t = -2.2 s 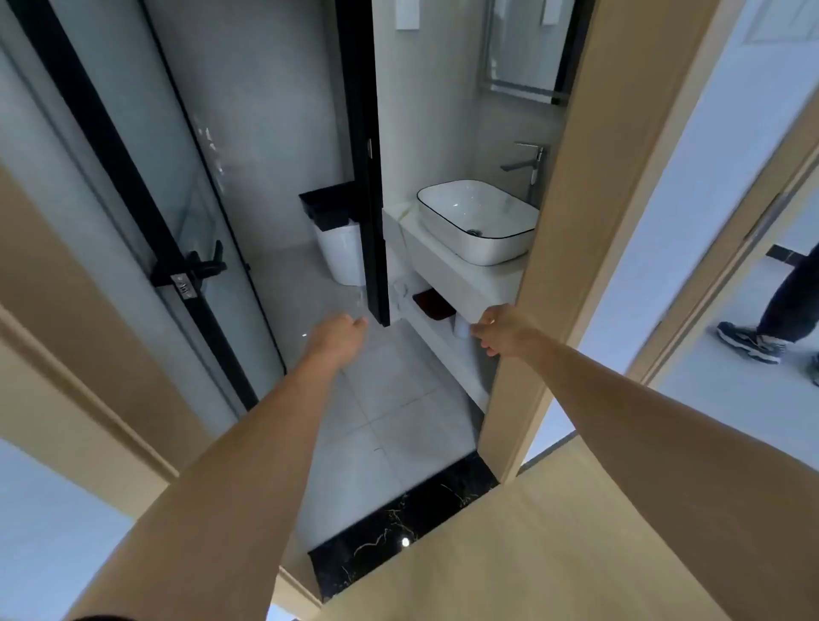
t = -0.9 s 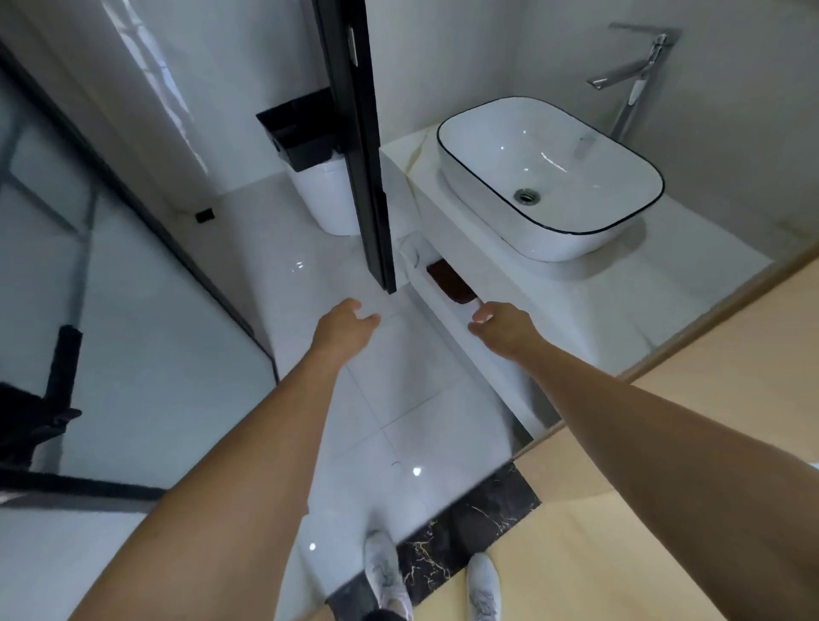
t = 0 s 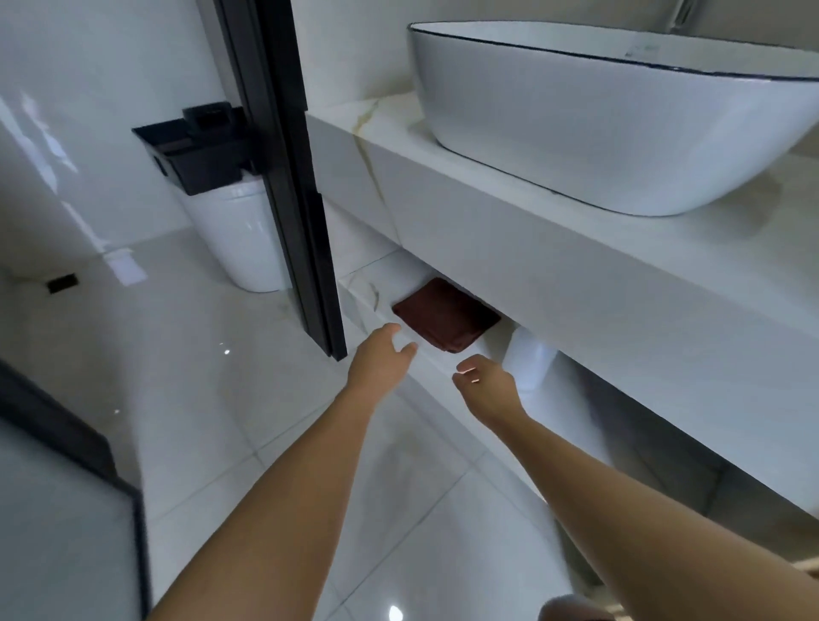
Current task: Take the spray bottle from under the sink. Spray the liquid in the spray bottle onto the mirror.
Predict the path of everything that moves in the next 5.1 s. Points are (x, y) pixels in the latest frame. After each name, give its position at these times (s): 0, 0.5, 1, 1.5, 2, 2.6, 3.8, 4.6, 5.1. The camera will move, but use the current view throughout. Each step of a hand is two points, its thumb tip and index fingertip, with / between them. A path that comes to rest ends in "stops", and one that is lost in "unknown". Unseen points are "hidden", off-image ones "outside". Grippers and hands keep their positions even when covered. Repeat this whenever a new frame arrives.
white spray bottle with green trigger: (529, 355) (529, 355) (524, 350) (451, 365) (314, 368) outside hidden hidden hidden
left hand: (415, 341)/(398, 325) (443, 343)/(432, 325) (436, 347)/(427, 330) (392, 350)/(396, 338) (268, 372)/(280, 372) outside unknown
right hand: (459, 373)/(458, 369) (518, 361)/(564, 365) (506, 344)/(545, 339) (449, 355)/(459, 360) (301, 363)/(316, 353) outside unknown

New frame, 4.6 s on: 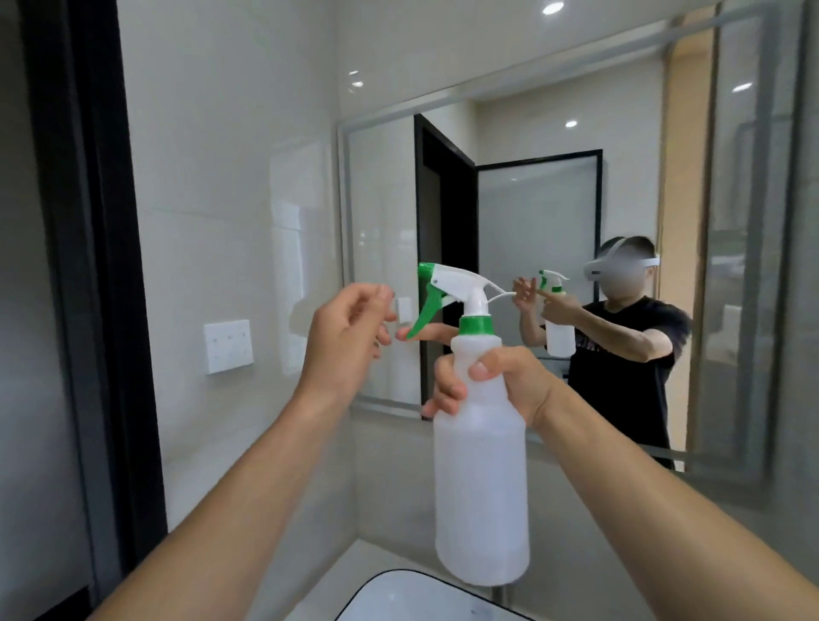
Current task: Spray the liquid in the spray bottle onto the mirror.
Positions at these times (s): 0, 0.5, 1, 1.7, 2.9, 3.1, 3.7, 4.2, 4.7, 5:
white spray bottle with green trigger: (480, 435) (433, 424) (448, 411) (452, 414) (446, 394) (438, 378) (417, 352) (391, 342) (379, 310) (369, 298)
left hand: (385, 287)/(398, 301) (407, 295)/(409, 296) (422, 286)/(425, 294) (427, 287)/(430, 294) (418, 316)/(425, 317) (439, 370)/(435, 333) (424, 356)/(412, 308) (416, 295)/(409, 270) (392, 264)/(383, 247) (376, 251)/(363, 244)
right hand: (464, 382)/(403, 343) (419, 383)/(387, 355) (436, 370)/(412, 343) (442, 378)/(416, 348) (423, 351)/(433, 336) (415, 327)/(435, 322) (397, 388)/(411, 342) (373, 374)/(394, 336) (362, 340)/(374, 304) (354, 332)/(363, 293)

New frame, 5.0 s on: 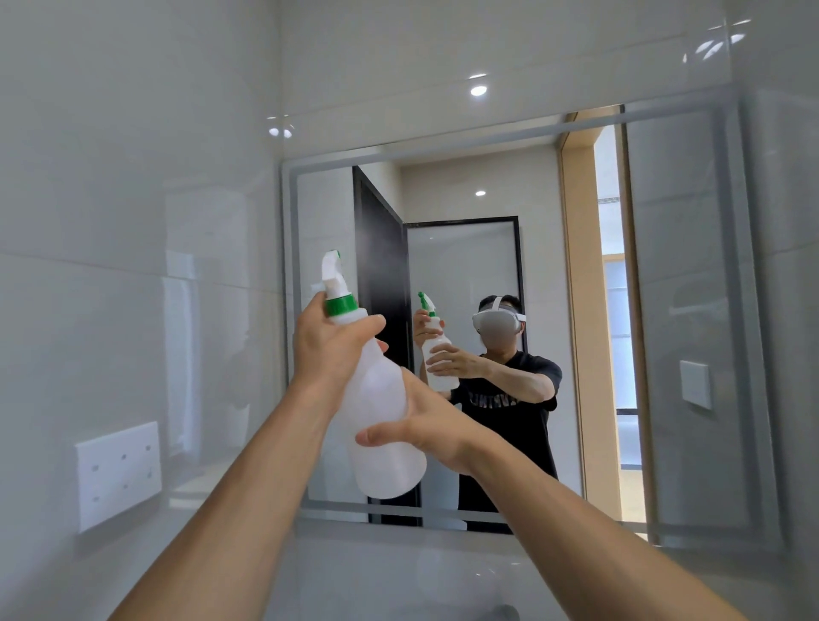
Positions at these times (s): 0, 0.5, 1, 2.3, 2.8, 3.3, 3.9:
white spray bottle with green trigger: (371, 387) (386, 362) (465, 339) (698, 358) (698, 446) (671, 478) (582, 497)
left hand: (381, 320)/(359, 310) (400, 307)/(388, 276) (481, 287)/(472, 251) (736, 295)/(718, 266) (736, 386)/(712, 362) (725, 429)/(696, 379) (606, 435)/(584, 404)
right hand: (355, 441)/(356, 378) (367, 416)/(380, 355) (446, 391)/(462, 332) (669, 417)/(686, 351) (672, 504)/(682, 435) (640, 535)/(663, 465) (566, 564)/(573, 479)

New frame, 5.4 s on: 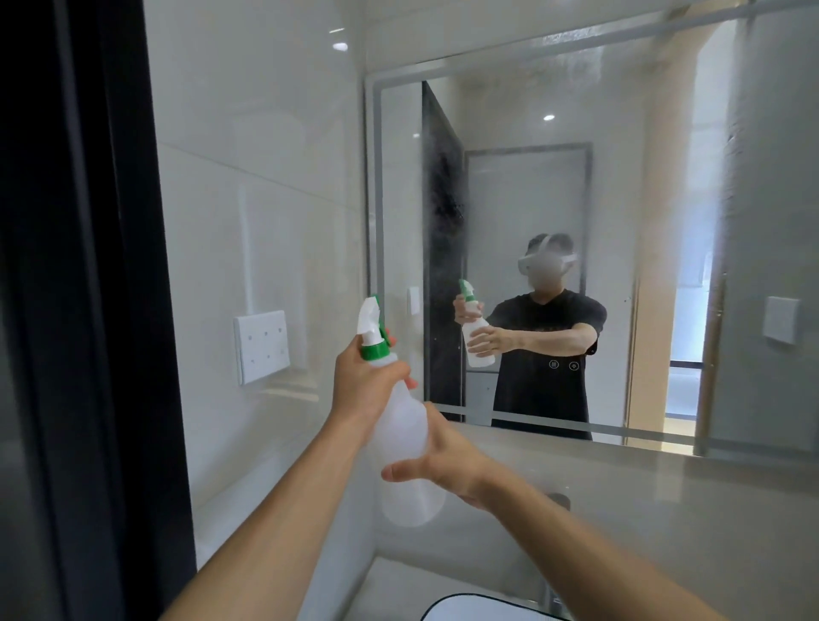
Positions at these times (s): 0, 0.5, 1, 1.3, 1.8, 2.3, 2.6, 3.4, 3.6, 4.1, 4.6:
white spray bottle with green trigger: (397, 423) (390, 461) (413, 477) (447, 483) (536, 477) (654, 505) (704, 506) (769, 529) (741, 537) (670, 546) (526, 548)
left hand: (404, 373)/(393, 342) (398, 417)/(391, 394) (423, 433)/(419, 405) (461, 443)/(453, 418) (557, 437)/(555, 400) (698, 465)/(673, 427) (750, 464)/(719, 423) (811, 490)/(791, 457) (777, 499)/(754, 463) (701, 511)/(683, 477) (543, 508)/(533, 484)
right hand: (384, 477)/(400, 414) (370, 520)/(393, 454) (390, 536)/(416, 474) (423, 542)/(448, 483) (503, 533)/(529, 469) (621, 565)/(644, 490) (680, 572)/(696, 496) (728, 580)/(747, 520) (708, 593)/(723, 529) (641, 604)/(660, 539) (512, 613)/(522, 545)

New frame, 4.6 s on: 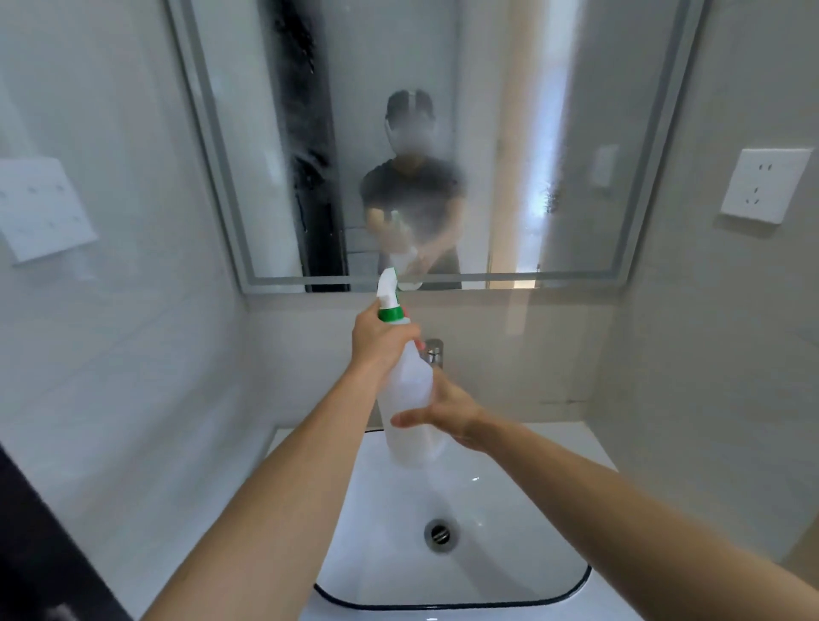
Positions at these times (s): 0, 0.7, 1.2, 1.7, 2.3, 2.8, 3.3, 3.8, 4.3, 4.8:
white spray bottle with green trigger: (404, 378) (300, 241) (300, 114) (275, 25) (441, 24) (588, 32) (640, 67) (470, 133) (337, 192) (357, 260)
left hand: (417, 343)/(407, 324) (303, 190)/(292, 161) (302, 35)/outside outside outside outside outside (493, 65)/(480, 45) (346, 134)/(331, 110) (365, 212)/(355, 191)
right hand: (395, 428)/(401, 378) (282, 300)/(300, 245) (301, 180)/(286, 124) (271, 91)/(248, 37) (428, 84)/(417, 31) (567, 94)/(561, 41) (616, 128)/(617, 70) (464, 184)/(450, 121) (334, 241)/(317, 200) (350, 309)/(344, 268)

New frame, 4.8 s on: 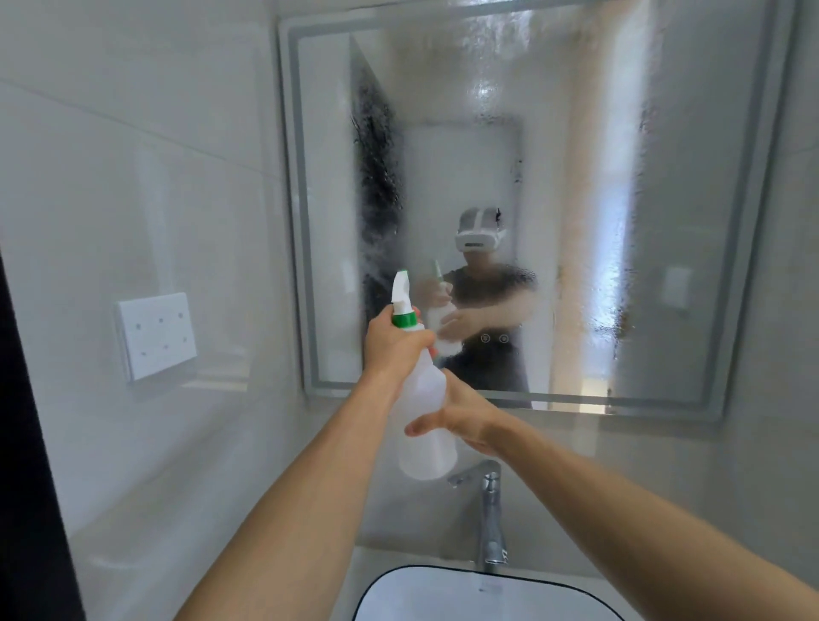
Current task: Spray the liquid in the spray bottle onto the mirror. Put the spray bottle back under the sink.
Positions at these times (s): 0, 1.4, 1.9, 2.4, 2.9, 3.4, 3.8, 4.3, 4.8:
white spray bottle with green trigger: (420, 385) (712, 509) outside outside outside outside stops
left hand: (431, 343)/(423, 323) (704, 484)/(724, 463) outside outside outside outside outside (557, 453)/(554, 448) (348, 588)/(332, 571)
right hand: (409, 438)/(407, 391) (679, 569)/(697, 502) outside outside outside outside outside (670, 487)/(649, 468) (481, 541)/(459, 524)

